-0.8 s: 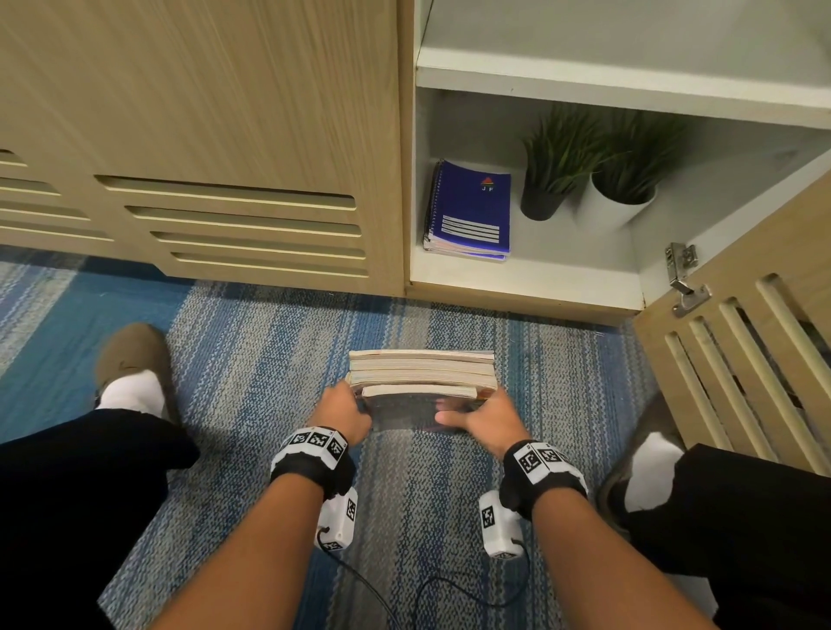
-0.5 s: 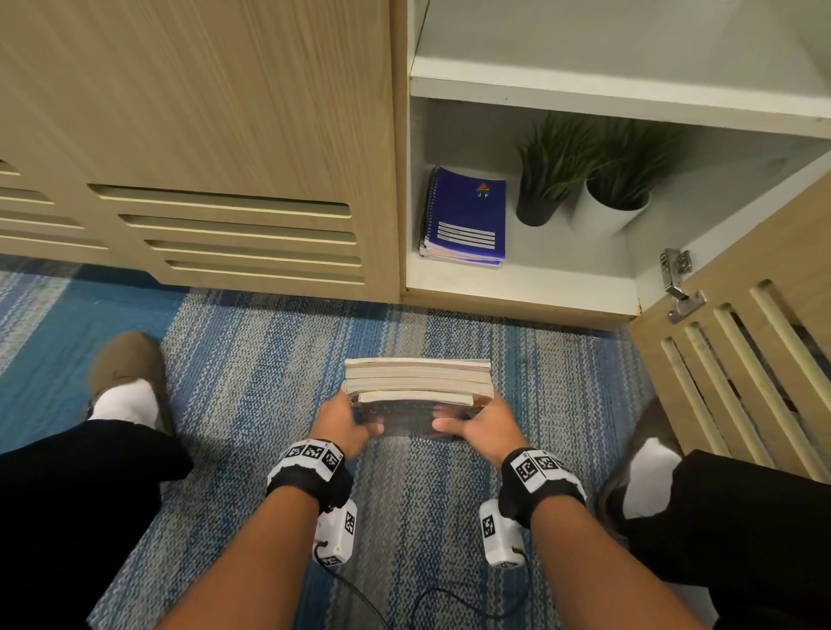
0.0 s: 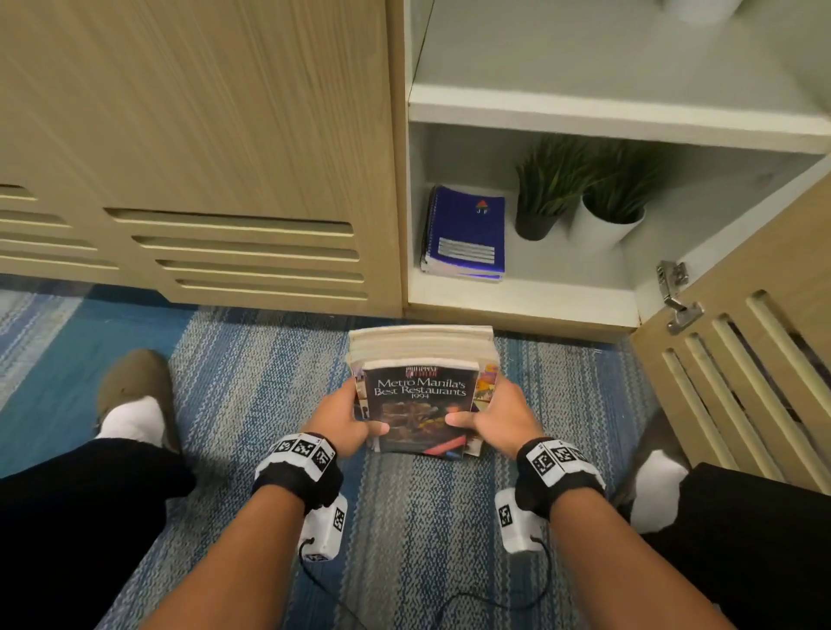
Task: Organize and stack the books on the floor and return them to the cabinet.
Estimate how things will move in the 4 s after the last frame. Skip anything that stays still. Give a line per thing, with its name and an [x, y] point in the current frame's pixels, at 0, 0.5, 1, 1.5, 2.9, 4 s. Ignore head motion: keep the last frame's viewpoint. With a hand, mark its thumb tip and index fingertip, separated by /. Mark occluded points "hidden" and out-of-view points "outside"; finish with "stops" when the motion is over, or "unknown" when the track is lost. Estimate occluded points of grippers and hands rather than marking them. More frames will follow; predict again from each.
stack of books with a black restaurant guide cover: [422, 395] [525, 203] [590, 74] [613, 28] [598, 34] outside
left hand: [387, 426]/[376, 387] [450, 249]/[427, 201] [540, 79]/[490, 93] [596, 97]/[549, 31] [542, 101]/[549, 68] [521, 39]/[550, 28]
right hand: [445, 418]/[458, 389] [569, 215]/[609, 161] [634, 46]/[654, 72] [657, 57]/[666, 37] [630, 121]/[620, 104] [650, 54]/[627, 44]

